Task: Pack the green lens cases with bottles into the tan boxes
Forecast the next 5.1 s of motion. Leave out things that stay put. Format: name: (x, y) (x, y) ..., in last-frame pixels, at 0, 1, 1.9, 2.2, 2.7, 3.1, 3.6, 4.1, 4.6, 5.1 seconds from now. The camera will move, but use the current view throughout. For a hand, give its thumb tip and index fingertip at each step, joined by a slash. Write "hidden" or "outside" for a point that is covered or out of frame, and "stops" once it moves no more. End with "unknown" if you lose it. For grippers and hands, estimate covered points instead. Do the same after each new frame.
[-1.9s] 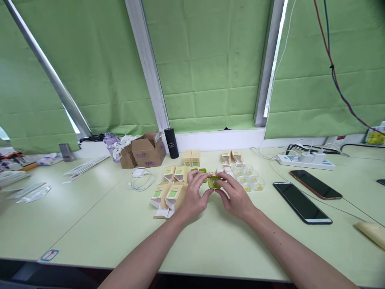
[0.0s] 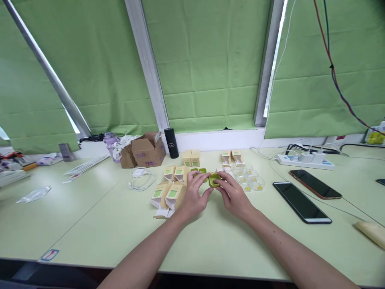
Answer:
green lens case lid: (214, 181) (215, 185) (204, 175) stops
left hand: (212, 187)/(213, 175) (212, 190)/(217, 180) (208, 181)/(203, 168) stops
right hand: (220, 187)/(212, 183) (220, 179)/(219, 188) (231, 183)/(226, 175) (227, 184)/(221, 177) (225, 182)/(221, 180) (222, 179)/(222, 174) (225, 173)/(224, 176) (223, 177)/(223, 173) (221, 181)/(223, 174) (220, 183)/(220, 173)

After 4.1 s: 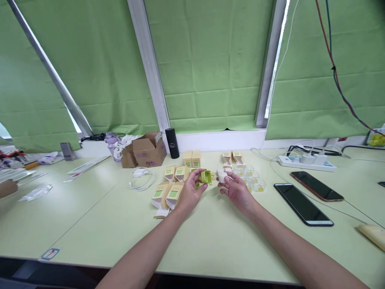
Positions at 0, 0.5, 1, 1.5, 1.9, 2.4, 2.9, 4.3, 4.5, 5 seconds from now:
green lens case lid: (206, 177) (207, 177) (206, 177) (207, 177) (210, 181) (211, 182) (212, 182) (211, 177) (209, 176) (210, 179)
small white bottle: (223, 177) (224, 178) (222, 177) (222, 175) (218, 179) (218, 182) (217, 182) (215, 181) (213, 180) (215, 184)
left hand: (210, 184)/(205, 171) (210, 185)/(205, 171) (209, 185)/(205, 171) (209, 185)/(206, 172) (209, 188)/(209, 174) (210, 190)/(212, 176) (211, 190)/(213, 177) (212, 186)/(212, 171) (210, 182)/(208, 169) (214, 184)/(212, 172)
right hand: (224, 178)/(224, 174) (221, 181)/(224, 175) (221, 183)/(221, 174) (222, 177)/(221, 173) (218, 178)/(216, 179) (217, 180)/(215, 182) (217, 180)/(215, 184) (217, 181)/(217, 179) (214, 183)/(215, 180) (215, 188)/(209, 179)

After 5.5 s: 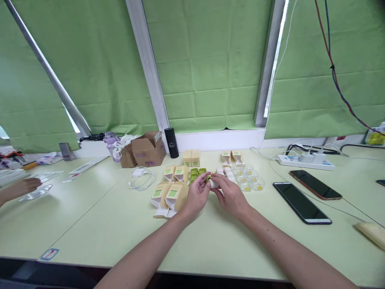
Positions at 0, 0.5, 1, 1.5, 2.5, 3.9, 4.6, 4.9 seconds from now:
small white bottle: (213, 183) (212, 182) (212, 182) (212, 182) (212, 181) (218, 176) hidden hidden
clear plastic case base: (247, 186) (247, 186) (247, 186) (247, 186) (247, 186) (247, 186) (247, 186) (238, 188)
right hand: (214, 186)/(209, 178) (216, 186)/(208, 176) (215, 185)/(208, 177) (216, 188)/(209, 178) (216, 188)/(212, 172) (219, 175)/(218, 176) (220, 176)/(218, 177) (240, 176)/(239, 179)

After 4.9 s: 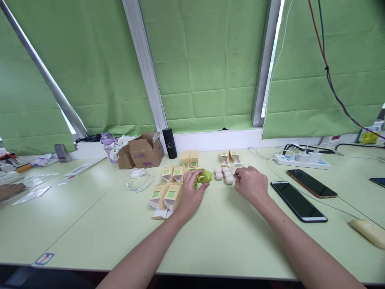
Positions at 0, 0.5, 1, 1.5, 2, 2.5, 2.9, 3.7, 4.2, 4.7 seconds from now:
green lens case lid: (205, 177) (199, 176) (198, 173) (198, 172) (198, 172) (198, 172) (201, 174) (205, 177) (207, 178) (209, 179)
small white bottle: hidden hidden (203, 175) (204, 174) (203, 173) (204, 174) (206, 176) (210, 180) (211, 183) hidden
clear plastic case base: (237, 188) (225, 191) (214, 194) (214, 190) (217, 182) (217, 181) (216, 183) stops
left hand: (207, 182)/(204, 172) (204, 175)/(200, 170) (202, 173)/(202, 173) (200, 172)/(203, 173) (200, 172)/(202, 174) (201, 172)/(203, 173) (204, 174)/(205, 174) (208, 178)/(209, 177) (210, 179)/(209, 177) (211, 180)/(210, 177)
right hand: (238, 176)/(237, 179) (245, 189)/(241, 189) (219, 199)/(213, 188) (215, 195)/(214, 183) (222, 175)/(220, 178) (221, 177)/(221, 175) (217, 183)/(217, 175) stops

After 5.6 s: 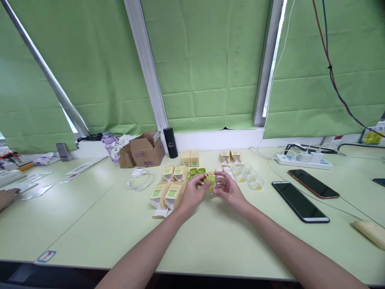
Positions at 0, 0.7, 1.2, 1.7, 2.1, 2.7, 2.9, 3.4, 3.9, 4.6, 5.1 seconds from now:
green lens case lid: (211, 180) (212, 179) (213, 179) (214, 177) (219, 177) (216, 179) (214, 181) (213, 183) (213, 186) (214, 190) (213, 190)
clear plastic case base: (212, 186) (212, 186) (213, 184) (214, 183) (220, 181) (219, 183) (218, 184) (218, 183) (214, 192) (214, 197) (214, 197)
left hand: (212, 180)/(210, 176) (211, 179)/(208, 174) (213, 187)/(209, 175) (214, 186)/(209, 175) (213, 187)/(211, 176) (214, 184)/(208, 174) (215, 187)/(209, 175) (214, 189)/(211, 176) (214, 195)/(215, 182) (211, 191)/(212, 181) (195, 184)/(200, 183)
right hand: (212, 191)/(214, 176) (211, 190)/(215, 176) (215, 184)/(217, 175) (218, 180)/(217, 174) (225, 175)/(219, 172) (221, 180)/(222, 170) (219, 185)/(221, 170) (217, 189)/(220, 171) (223, 178)/(226, 172) stops

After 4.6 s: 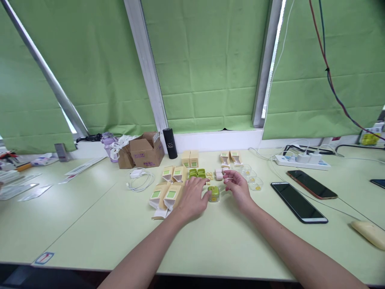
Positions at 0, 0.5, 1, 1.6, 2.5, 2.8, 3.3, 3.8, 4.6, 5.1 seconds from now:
tan carton with green label: (224, 158) (224, 158) (224, 158) (224, 158) (215, 150) (202, 157) (199, 156) (221, 175) (217, 179) (209, 180)
left hand: (210, 191)/(212, 182) (195, 185)/(199, 184) (198, 185)/(202, 183) (200, 185)/(205, 184) (199, 175)/(200, 171) (192, 159)/(198, 163) (198, 161)/(194, 158) (208, 183)/(210, 166) (207, 184)/(210, 177) (213, 186)/(207, 169)
right hand: (223, 179)/(225, 173) (222, 179)/(224, 174) (226, 175)/(224, 173) (218, 165)/(223, 170) (220, 167)/(215, 160) (215, 186)/(207, 182) (219, 189)/(213, 189) (224, 181)/(223, 165) (228, 184)/(222, 179) (228, 182)/(228, 169)

